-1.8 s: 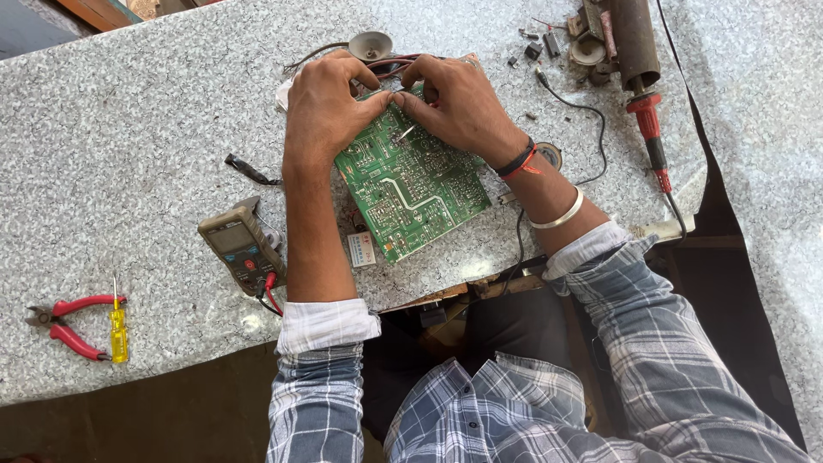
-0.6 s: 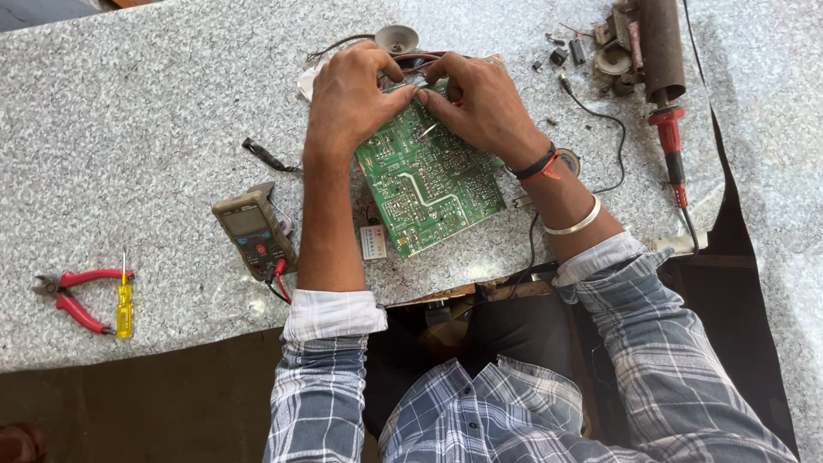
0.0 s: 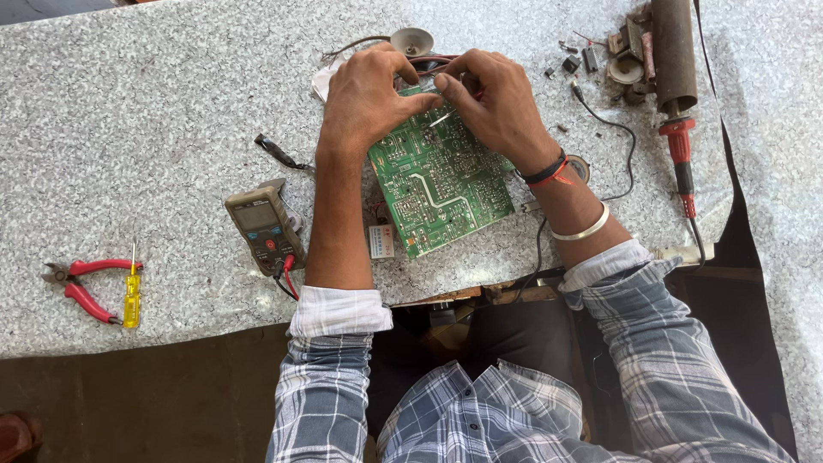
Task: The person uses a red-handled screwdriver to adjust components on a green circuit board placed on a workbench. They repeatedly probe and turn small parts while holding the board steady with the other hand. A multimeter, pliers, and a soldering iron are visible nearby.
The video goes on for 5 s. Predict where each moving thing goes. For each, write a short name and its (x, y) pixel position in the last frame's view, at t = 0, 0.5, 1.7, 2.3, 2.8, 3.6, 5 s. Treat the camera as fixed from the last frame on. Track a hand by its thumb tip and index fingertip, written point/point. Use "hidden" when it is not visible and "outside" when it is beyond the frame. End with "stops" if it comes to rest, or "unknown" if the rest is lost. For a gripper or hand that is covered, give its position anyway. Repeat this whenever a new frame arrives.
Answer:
red-handled screwdriver: (460, 108) (451, 78) (447, 91) (440, 91) (445, 92) (456, 93) (448, 93)
right hand: (436, 82)/(451, 77) (436, 73)/(446, 68) (452, 91)/(444, 84) (445, 92)/(439, 85) (448, 92)/(442, 85) (459, 94)/(454, 83) (452, 94)/(447, 85)

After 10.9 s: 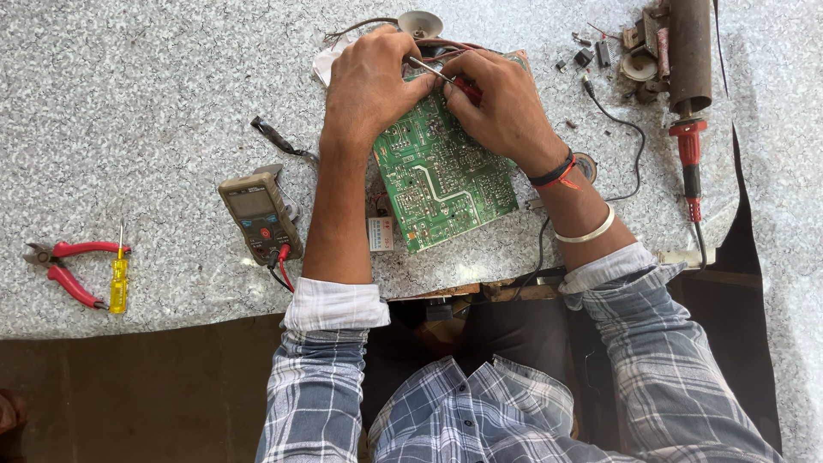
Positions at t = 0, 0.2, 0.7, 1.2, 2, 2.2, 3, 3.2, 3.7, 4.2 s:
red-handled screwdriver: (451, 81) (450, 79) (448, 81) (446, 82) (448, 84) (449, 84) (470, 54) (483, 53) (533, 29) (482, 62)
left hand: (435, 79)/(412, 58) (435, 78)/(411, 58) (433, 77)/(409, 60) (433, 80)/(408, 63) (433, 82)/(409, 65) (435, 81)/(409, 64) (436, 86)/(410, 68) (434, 81)/(408, 67) (425, 63)/(409, 63) (423, 65)/(407, 63)
right hand: (449, 90)/(449, 73) (447, 88)/(449, 73) (446, 90)/(448, 76) (443, 91)/(445, 77) (443, 92)/(445, 78) (443, 91)/(445, 77) (458, 61)/(466, 34) (486, 36)/outside (523, 13)/(500, 24) (471, 58)/(453, 65)

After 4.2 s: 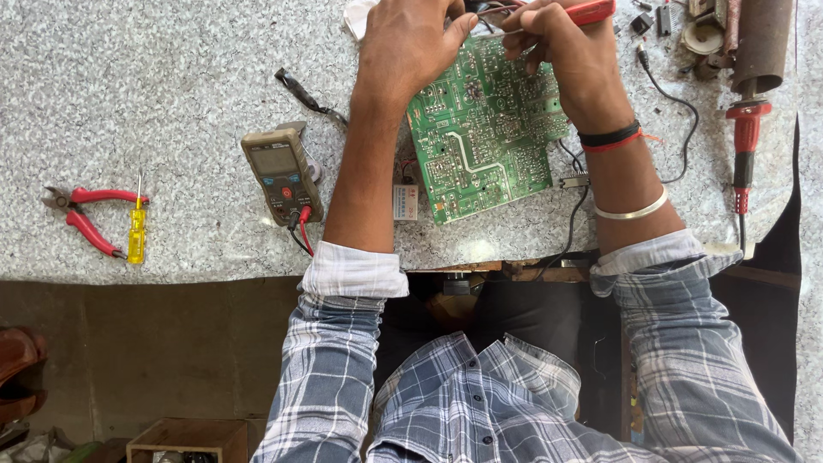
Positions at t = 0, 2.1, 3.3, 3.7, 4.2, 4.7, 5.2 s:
red-handled screwdriver: (547, 22) (517, 34) (538, 29) (541, 29) (545, 24) (548, 24) (552, 21)
right hand: (535, 15)/(513, 24) (504, 24)/(484, 30) (530, 19)/(507, 27) (535, 15)/(509, 21) (538, 14)/(513, 19) (541, 12)/(516, 20) (539, 6)/(513, 26)

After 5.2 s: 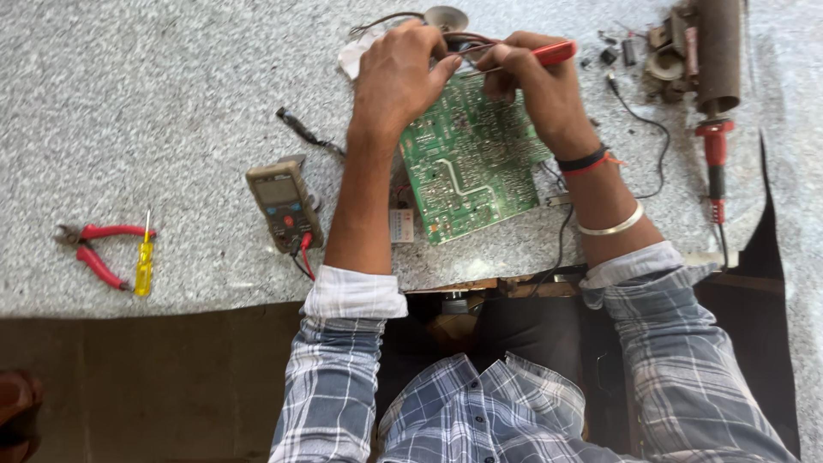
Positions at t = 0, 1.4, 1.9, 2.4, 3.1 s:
red-handled screwdriver: (517, 62) (485, 93) (487, 96) (487, 94) (568, 31)
right hand: (505, 50)/(485, 66) (466, 86)/(452, 103) (465, 88)/(455, 105) (467, 92)/(458, 109) (549, 16)/(550, 21)

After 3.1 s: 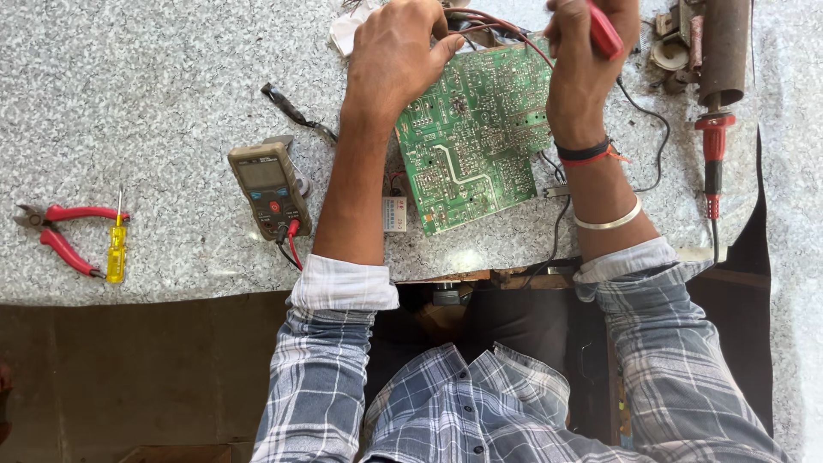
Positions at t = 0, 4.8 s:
red-handled screwdriver: (586, 13) (490, 71)
right hand: outside/(566, 2) (468, 65)/(484, 83)

